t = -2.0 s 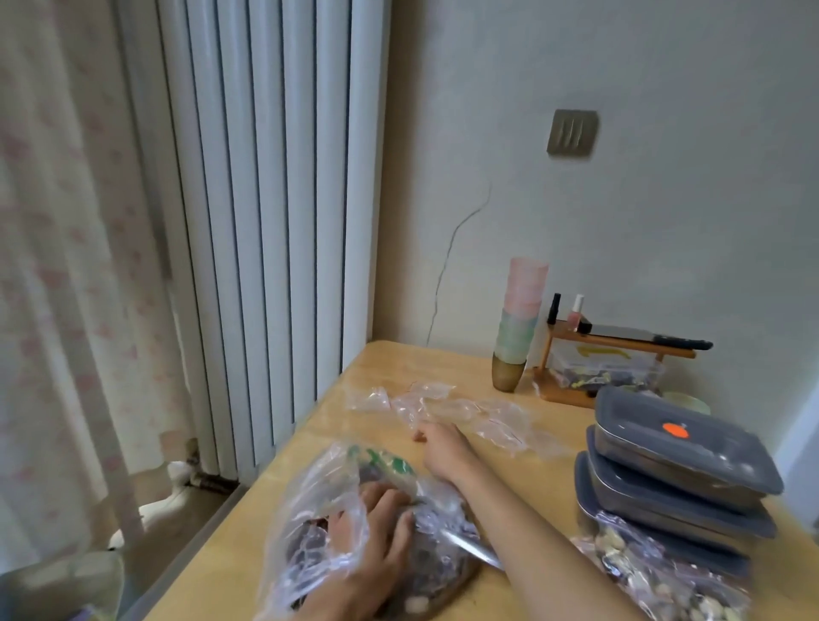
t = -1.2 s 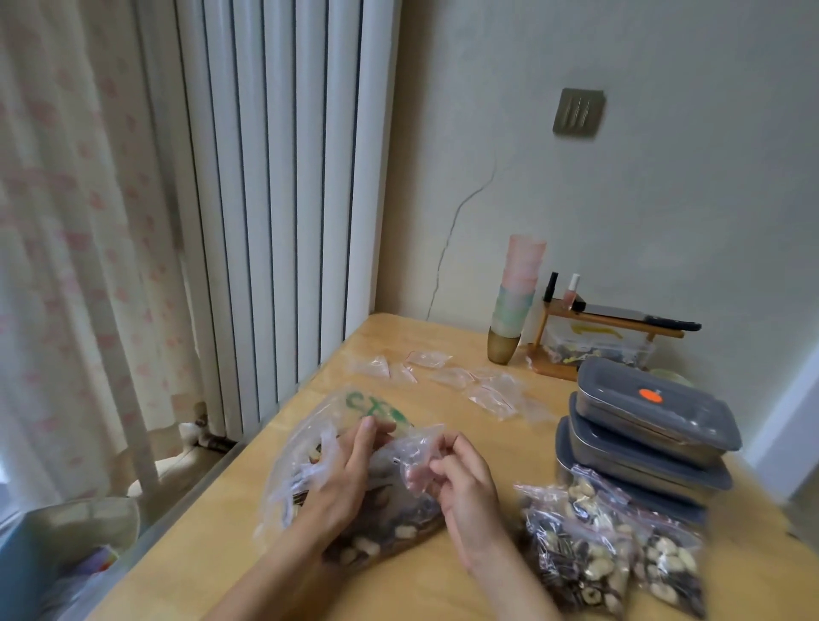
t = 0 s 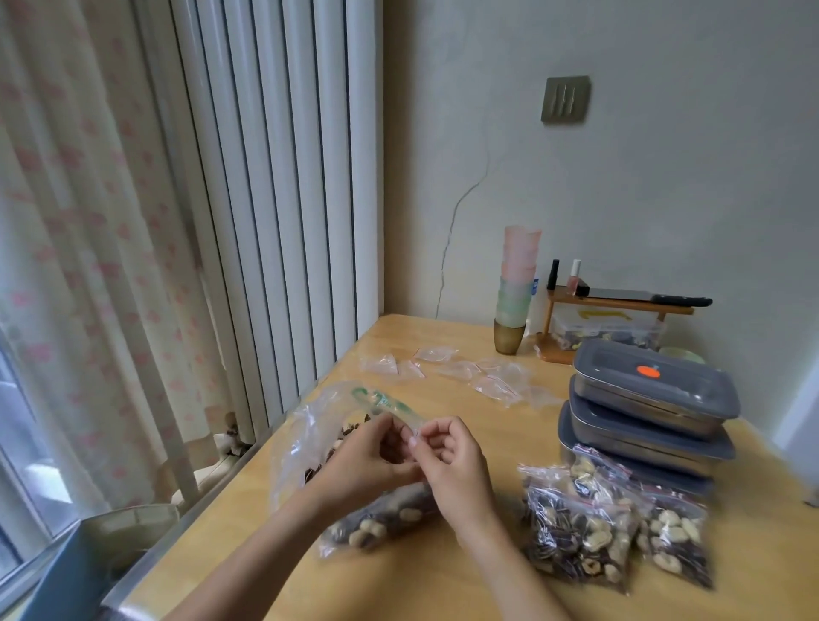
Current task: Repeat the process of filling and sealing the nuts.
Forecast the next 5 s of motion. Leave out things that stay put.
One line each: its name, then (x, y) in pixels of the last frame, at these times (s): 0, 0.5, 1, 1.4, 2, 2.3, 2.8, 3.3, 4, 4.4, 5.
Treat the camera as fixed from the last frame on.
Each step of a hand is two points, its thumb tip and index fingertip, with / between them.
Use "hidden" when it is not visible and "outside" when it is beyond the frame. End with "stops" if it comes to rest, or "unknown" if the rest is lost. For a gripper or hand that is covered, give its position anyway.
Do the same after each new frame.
large clear plastic bag of nuts and seeds: (358, 474) (358, 474) (358, 474) (358, 474) (358, 474) (358, 474) (358, 474) (358, 474) (358, 474) (370, 462) (366, 474)
metal spoon: (439, 462) (439, 462) (439, 462) (439, 462) (439, 462) (439, 462) (439, 462) (439, 462) (439, 462) (420, 437) (393, 390)
small clear zip bag: (404, 443) (404, 456) (406, 454) (398, 460) (400, 457) (395, 471) (390, 462) (383, 458) (368, 455) (400, 481) (339, 426)
left hand: (425, 468)/(412, 446) (427, 479)/(424, 424) (424, 474)/(419, 426) (420, 463)/(423, 434) (404, 464)/(426, 437) (398, 459)/(414, 459) (395, 486)/(398, 425) (412, 499)/(402, 401) (397, 463)/(377, 448) (428, 515)/(416, 497) (355, 422)/(358, 425)
right hand: (412, 440)/(421, 439) (416, 443)/(421, 442) (424, 442)/(427, 438) (399, 447)/(402, 450) (403, 463)/(395, 451) (403, 450)/(403, 458) (396, 449)/(393, 454) (396, 455)/(390, 449) (475, 477)/(465, 453) (457, 445)/(451, 419) (406, 348)/(415, 363)

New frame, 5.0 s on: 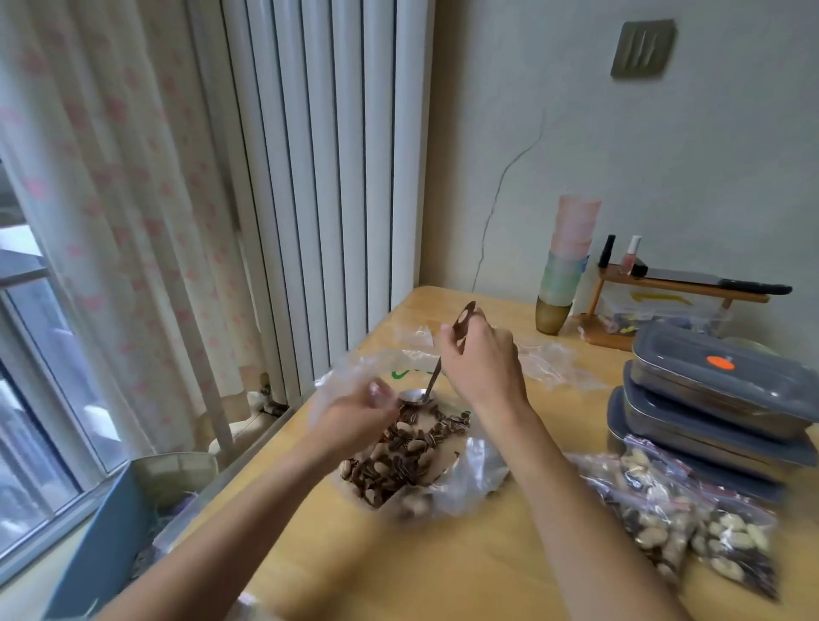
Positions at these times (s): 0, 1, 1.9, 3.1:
large clear plastic bag of nuts and seeds: (409, 448) (407, 442) (428, 431) (419, 423)
metal spoon: (439, 364) (461, 376) (484, 368) (488, 328)
small clear zip bag: (379, 396) (368, 396) (392, 395) (412, 398)
left hand: (395, 394)/(398, 397) (352, 403)/(359, 417) (389, 376)/(397, 389) (425, 385)/(410, 398)
right hand: (453, 321)/(461, 337) (467, 318)/(467, 351) (505, 333)/(492, 356) (514, 281)/(505, 307)

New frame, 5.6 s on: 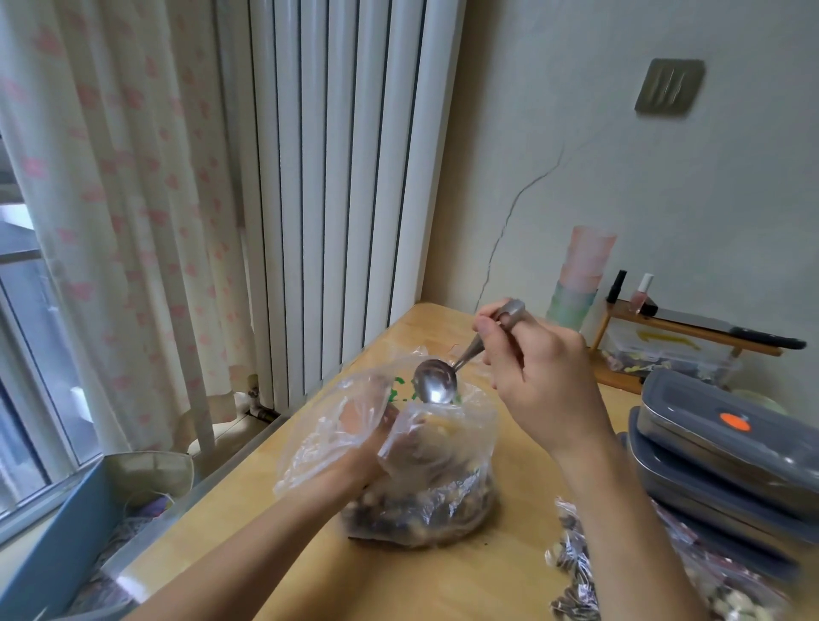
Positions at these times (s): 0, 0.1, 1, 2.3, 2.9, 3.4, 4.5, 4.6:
metal spoon: (468, 353) (472, 370) (469, 384) (470, 391) (478, 396) (502, 389) (460, 362) (460, 361)
small clear zip bag: hidden (397, 428) (376, 451) (383, 448) (391, 445) (399, 442) (406, 433) (406, 432)
right hand: (490, 318)/(485, 333) (484, 326)/(488, 355) (471, 344)/(466, 359) (487, 346)/(479, 369) (500, 367)/(488, 389) (551, 349)/(530, 369) (481, 323)/(475, 331) (485, 321)/(478, 330)

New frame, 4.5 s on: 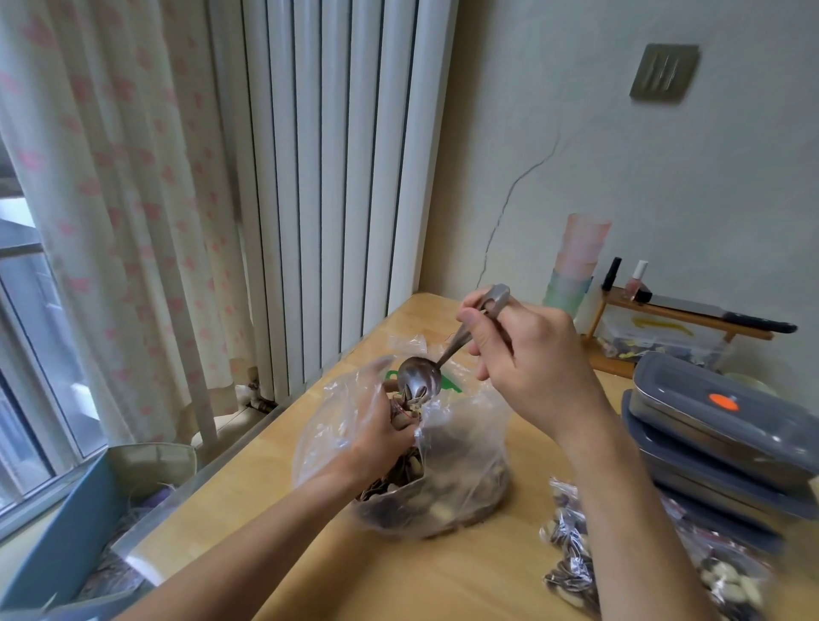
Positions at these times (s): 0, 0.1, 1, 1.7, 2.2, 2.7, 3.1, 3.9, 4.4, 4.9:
metal spoon: (454, 344) (454, 344) (490, 384) (467, 429) hidden hidden hidden hidden hidden (469, 451)
small clear zip bag: (404, 417) (404, 417) (395, 416) (396, 423) (401, 419) (404, 424) (400, 422) (402, 423) (403, 424) (441, 397)
left hand: (418, 425)/(403, 368) (422, 422)/(399, 362) (402, 420)/(393, 389) (413, 424)/(405, 426) (402, 430)/(410, 423) (404, 430)/(403, 415) (409, 423)/(397, 392) (424, 422)/(419, 412) (418, 434)/(420, 420) (459, 399)/(460, 394)
right hand: (474, 307)/(469, 315) (478, 305)/(472, 313) (519, 345)/(506, 367) (485, 405)/(511, 391) (432, 415)/(400, 419) (443, 409)/(433, 413) (418, 415)/(421, 417) (437, 396)/(431, 407) (416, 409)/(418, 401) (453, 377)/(467, 380)

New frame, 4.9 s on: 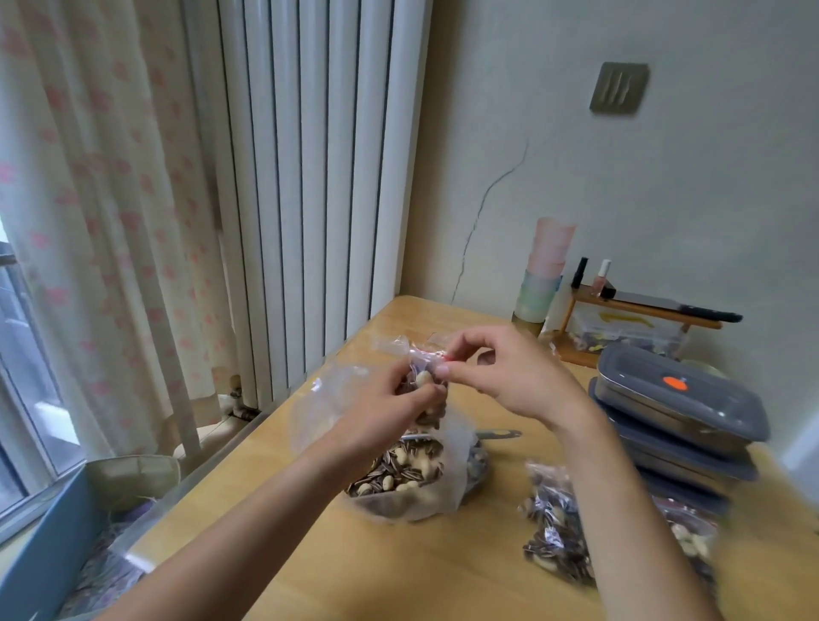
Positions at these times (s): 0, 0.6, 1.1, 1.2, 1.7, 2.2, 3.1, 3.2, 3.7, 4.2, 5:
small clear zip bag: (425, 384) (584, 545) (616, 575) (615, 574) (574, 550) (574, 550) (574, 550) (574, 550) (574, 550) hidden hidden
small clear zip bag: (424, 353) (424, 353) (424, 353) (424, 353) (424, 353) (424, 351) (457, 369) (454, 386) (401, 399) (389, 395) (385, 400)
left hand: (441, 388)/(442, 384) (589, 524)/(587, 531) (623, 559)/(592, 532) (622, 556)/(592, 529) (526, 491)/(526, 489) (492, 471)/(497, 462) (444, 432)/(434, 402) (430, 414)/(421, 387) (398, 374)/(392, 375) (400, 415)/(397, 346) (413, 413)/(416, 403)
right hand: (436, 368)/(448, 370) (586, 519)/(593, 517) (631, 555)/(631, 552) (623, 549)/(622, 544) (524, 390)/(523, 407) (436, 364)/(421, 346) (472, 370)/(463, 372) (472, 378)/(460, 382) (411, 394)/(416, 396) (413, 380)/(415, 389) (402, 396)/(397, 388)

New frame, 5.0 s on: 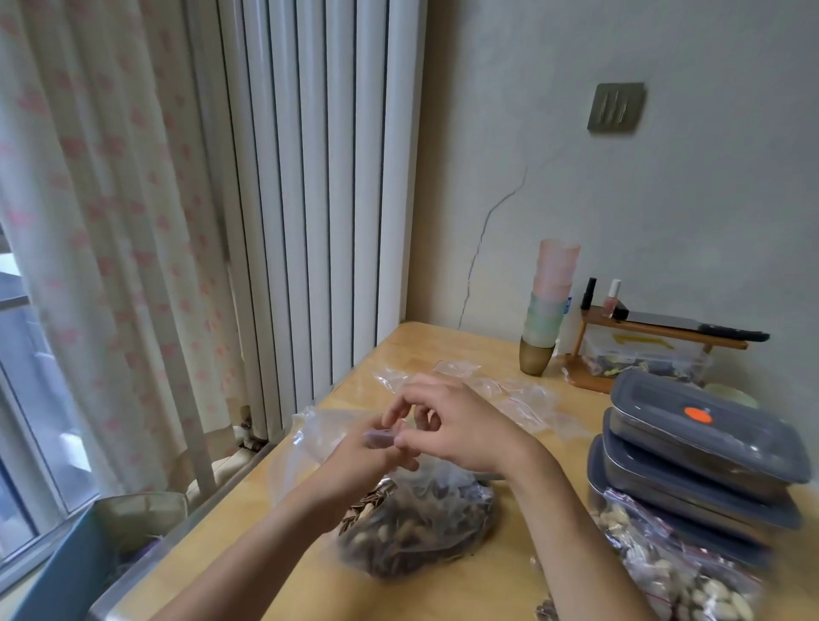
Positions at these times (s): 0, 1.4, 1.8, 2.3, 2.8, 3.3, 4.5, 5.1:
metal spoon: (461, 478) (461, 478) (460, 477) (459, 477) (458, 477) (414, 447) (464, 413) (456, 426)
small clear zip bag: (381, 439) (393, 443) (392, 444) (381, 445) (396, 470) (442, 537) (323, 475) (366, 467)
left hand: (410, 454)/(414, 442) (419, 451)/(423, 466) (420, 461)/(408, 434) (413, 459)/(401, 449) (419, 488)/(413, 493) (466, 570)/(461, 568) (319, 510)/(313, 503) (368, 456)/(365, 458)
right hand: (395, 437)/(390, 429) (402, 433)/(401, 433) (381, 403)/(385, 443) (385, 407)/(371, 436) (501, 473)/(507, 476) (449, 427)/(453, 409) (466, 368)/(466, 399) (457, 390)/(457, 423)

